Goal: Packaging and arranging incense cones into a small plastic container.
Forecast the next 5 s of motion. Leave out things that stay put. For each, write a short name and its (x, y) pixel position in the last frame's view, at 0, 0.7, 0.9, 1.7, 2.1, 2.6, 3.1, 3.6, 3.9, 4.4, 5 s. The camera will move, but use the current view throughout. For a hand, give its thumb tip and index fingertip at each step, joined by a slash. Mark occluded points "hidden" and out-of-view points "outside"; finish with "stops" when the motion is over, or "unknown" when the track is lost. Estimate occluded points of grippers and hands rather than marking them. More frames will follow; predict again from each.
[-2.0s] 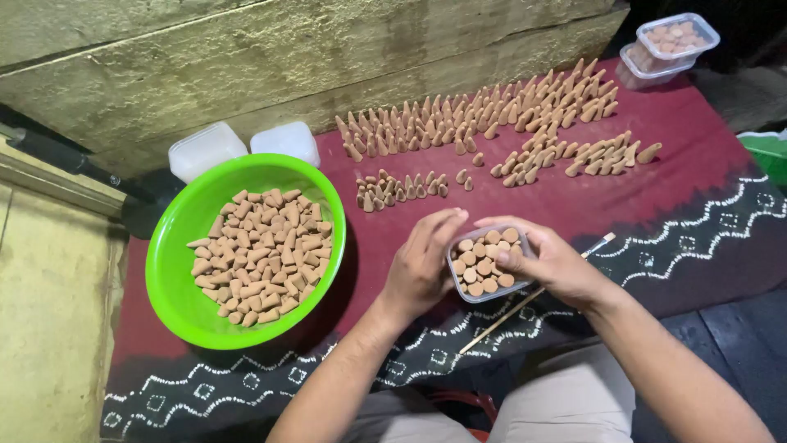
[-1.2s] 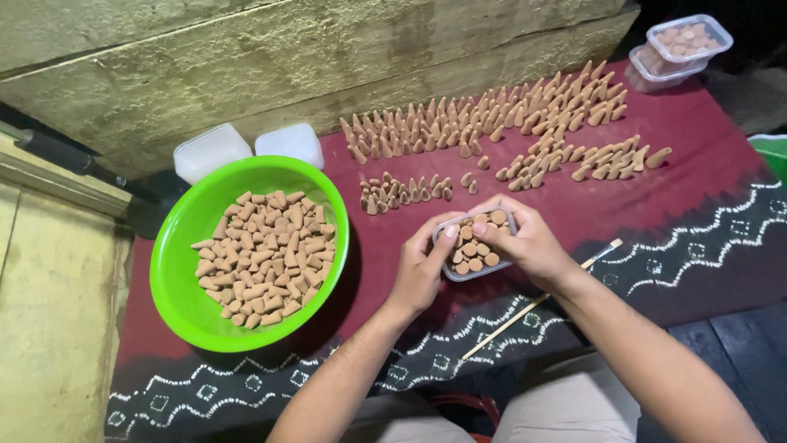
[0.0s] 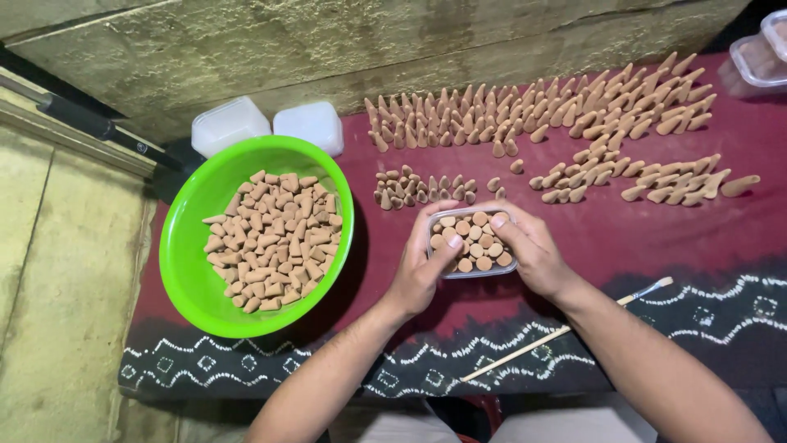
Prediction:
clear plastic container of incense cones: (473, 241) (475, 227) (471, 223) (472, 229) (467, 225) (463, 224) (461, 225) (465, 233) (468, 234) (462, 248) (470, 252)
left hand: (461, 242)/(457, 203) (450, 256)/(449, 193) (449, 249)/(445, 191) (455, 255)/(431, 179) (452, 245)/(433, 181) (449, 236)/(438, 185) (474, 251)/(442, 191) (482, 255)/(449, 203) (485, 258)/(452, 203) (466, 229)/(461, 215) (443, 234)/(461, 221)
right hand: (487, 218)/(459, 207) (487, 232)/(477, 190) (485, 231)/(476, 184) (473, 254)/(479, 188) (483, 240)/(476, 183) (487, 239)/(473, 178) (493, 218)/(473, 182) (485, 220)/(462, 194) (486, 215)/(465, 198) (476, 223)/(461, 210) (471, 226)/(467, 219)

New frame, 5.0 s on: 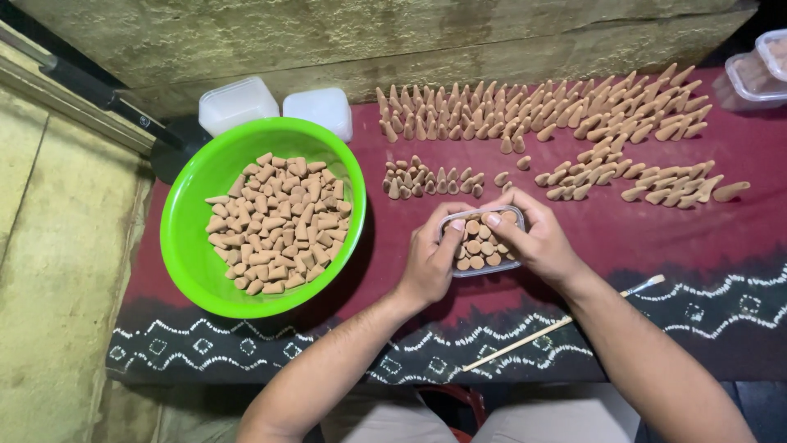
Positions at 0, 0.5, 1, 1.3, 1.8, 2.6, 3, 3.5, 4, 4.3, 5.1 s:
clear plastic container of incense cones: (482, 241) (483, 237) (480, 219) (483, 219) (479, 212) (484, 219) (487, 221) (484, 199) (484, 200) (485, 200) (484, 212)
left hand: (458, 222)/(475, 210) (462, 217)/(472, 202) (473, 226)/(459, 187) (459, 222)/(460, 175) (453, 219)/(451, 174) (458, 214)/(462, 181) (470, 220)/(464, 185) (442, 211)/(442, 172) (440, 215)/(440, 171) (442, 216)/(444, 172) (483, 242)/(451, 182)
right hand: (484, 216)/(479, 209) (476, 224)/(477, 200) (477, 226)/(477, 188) (482, 225)/(487, 181) (502, 204)/(492, 171) (480, 229)/(483, 180) (480, 233)/(493, 173) (487, 235)/(510, 157) (482, 245)/(518, 151) (484, 244)/(520, 153) (493, 236)/(497, 193)

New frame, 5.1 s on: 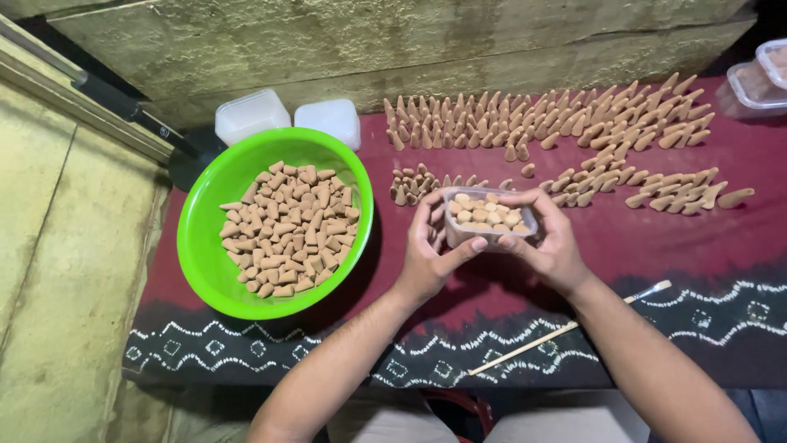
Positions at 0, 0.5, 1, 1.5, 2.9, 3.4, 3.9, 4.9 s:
clear plastic container of incense cones: (488, 218) (429, 202) (427, 202) (428, 202) (469, 241) (478, 251) (468, 237) (461, 237)
long wooden paintbrush: (569, 327) (569, 327) (569, 327) (568, 326) (619, 206) (628, 217) (636, 241) (632, 278)
left hand: (487, 246)/(456, 189) (390, 196)/(412, 173) (387, 193)/(416, 172) (387, 195)/(424, 175) (443, 210)/(485, 208) (455, 217)/(503, 221) (427, 206)/(479, 202) (427, 212)/(459, 196)
right hand: (497, 241)/(501, 200) (508, 335)/(503, 294) (513, 366)/(480, 318) (509, 353)/(469, 326) (590, 209)/(613, 197) (567, 214)/(572, 210) (563, 225)/(575, 223) (555, 261)/(545, 250)

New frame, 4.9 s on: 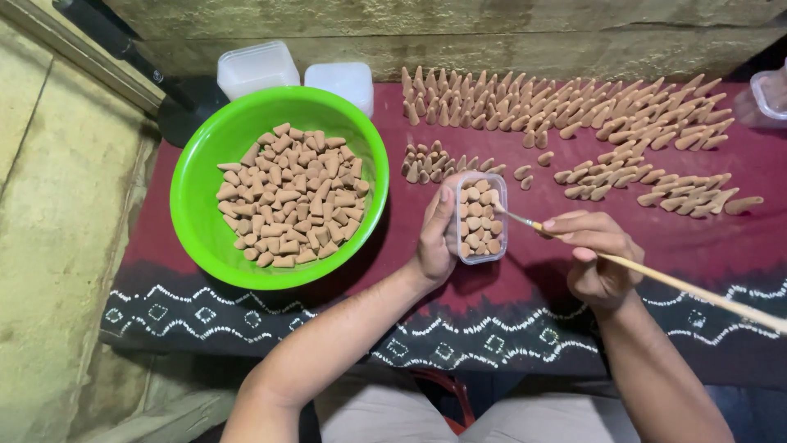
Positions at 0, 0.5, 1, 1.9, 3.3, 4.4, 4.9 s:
long wooden paintbrush: (652, 273) (656, 256) (658, 221) (640, 226) (635, 241) (635, 256) (636, 248)
left hand: (448, 190)/(480, 176) (441, 186)/(475, 176) (448, 187)/(492, 187) (461, 192)/(495, 165) (453, 187)/(496, 178) (463, 191)/(502, 184) (459, 185)/(498, 179)
right hand: (580, 250)/(568, 239) (600, 260)/(579, 249) (613, 222)/(594, 219) (577, 238)/(574, 232) (573, 243)/(566, 249) (549, 233)/(542, 222) (566, 257)/(543, 252)

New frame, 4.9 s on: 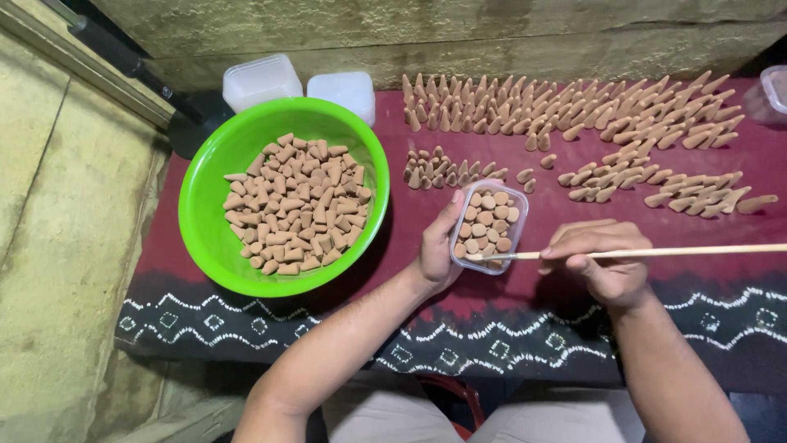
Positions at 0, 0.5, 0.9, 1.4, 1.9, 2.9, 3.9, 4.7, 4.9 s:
clear plastic container of incense cones: (488, 228) (482, 225) (481, 222) (482, 223) (477, 221) (471, 217) (499, 238) stops
long wooden paintbrush: (639, 252) (661, 225) (664, 231) (658, 255) (654, 259) (660, 242) (638, 268) (658, 243) (657, 249)
left hand: (459, 192)/(499, 185) (449, 190)/(495, 184) (449, 191)/(489, 185) (454, 196)/(486, 179) (445, 194)/(476, 175) (437, 193)/(460, 163) (477, 204)/(510, 194) (478, 203)/(516, 208) (476, 202)/(515, 206)
right hand: (567, 263)/(544, 258) (588, 217)/(591, 213) (590, 211)/(587, 207) (563, 226)/(567, 218) (568, 235)/(567, 229) (558, 237)/(553, 236) (538, 260)/(524, 251) (576, 215)/(566, 211) (580, 223)/(571, 215)

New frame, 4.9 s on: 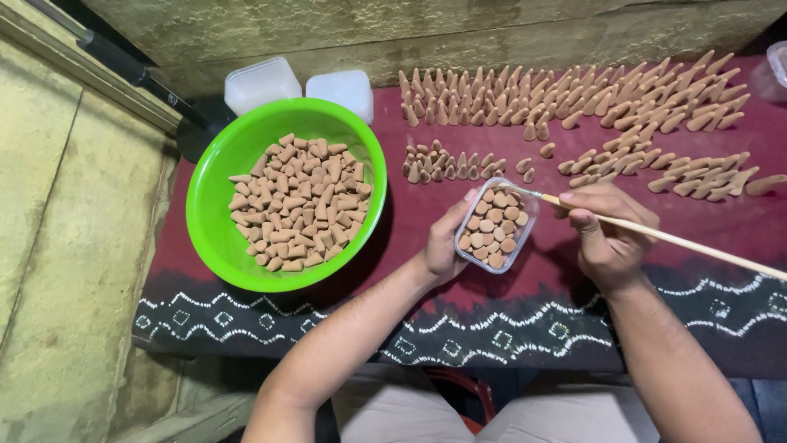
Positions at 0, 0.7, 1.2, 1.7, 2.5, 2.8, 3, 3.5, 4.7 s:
clear plastic container of incense cones: (496, 226) (508, 236) (513, 297) stops
long wooden paintbrush: (652, 231) (735, 120) (526, 189) (524, 206) (509, 213) (507, 215) (507, 215) (540, 152) (402, 305)
clear plastic lid: (338, 89) (338, 89) (338, 89) (338, 89) (338, 89) (358, 84) (345, 77) (173, 181) (107, 330)
left hand: (471, 192)/(512, 195) (498, 219)/(517, 210) (524, 270)/(527, 269) (482, 261)/(484, 249) (380, 90)/(332, 59) (382, 89)/(333, 45) (377, 78)/(330, 36) (221, 111)/(269, 64) (229, 222)/(303, 161)
right hand: (574, 209)/(565, 201) (663, 181)/(623, 190) (546, 195)/(544, 190) (546, 211)/(520, 198) (530, 217)/(515, 213) (530, 217)/(521, 220) (532, 215)/(516, 214) (562, 177)/(550, 166) (318, 271)/(341, 276)

